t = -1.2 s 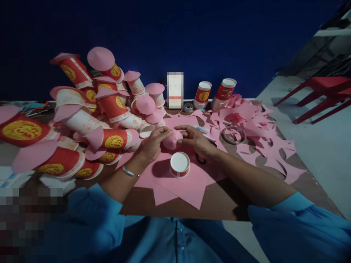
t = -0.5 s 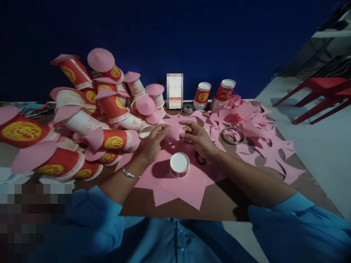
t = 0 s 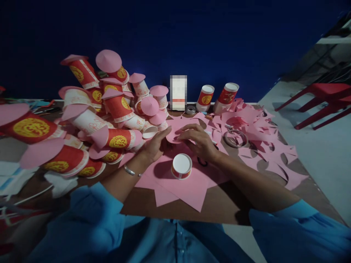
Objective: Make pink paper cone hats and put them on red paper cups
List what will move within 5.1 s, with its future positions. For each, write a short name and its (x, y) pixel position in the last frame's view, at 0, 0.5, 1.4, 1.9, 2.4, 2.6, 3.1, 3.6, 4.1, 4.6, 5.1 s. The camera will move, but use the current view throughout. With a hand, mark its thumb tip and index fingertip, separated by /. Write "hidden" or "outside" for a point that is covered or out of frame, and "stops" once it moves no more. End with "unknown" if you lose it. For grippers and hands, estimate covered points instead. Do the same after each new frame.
pink paper circle: (176, 134) (175, 135) (176, 137) (175, 131) (175, 136) (173, 134) (176, 137) (176, 142) (178, 144) (179, 143) (180, 133)
left hand: (173, 126)/(175, 133) (175, 131)/(173, 131) (176, 136)/(174, 130) (176, 134)/(173, 130) (175, 134)/(172, 133) (174, 132)/(172, 130) (176, 132)/(172, 129) (179, 135)/(177, 136) (182, 138)/(179, 138) (178, 136)/(179, 136) (177, 130)/(179, 142)
right hand: (182, 139)/(177, 142) (188, 129)/(185, 124) (182, 137)/(182, 130) (182, 134)/(184, 125) (185, 133)/(184, 125) (187, 131)/(186, 123) (182, 134)/(185, 140) (183, 137)/(185, 139) (181, 136)/(185, 139) (183, 136)/(185, 140) (186, 136)/(185, 140)

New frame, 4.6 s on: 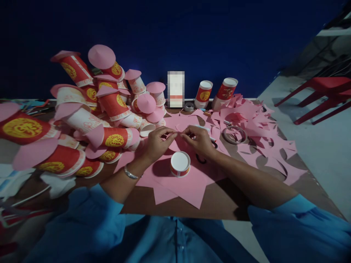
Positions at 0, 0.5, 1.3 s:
pink paper circle: (177, 141) (178, 131) (179, 129)

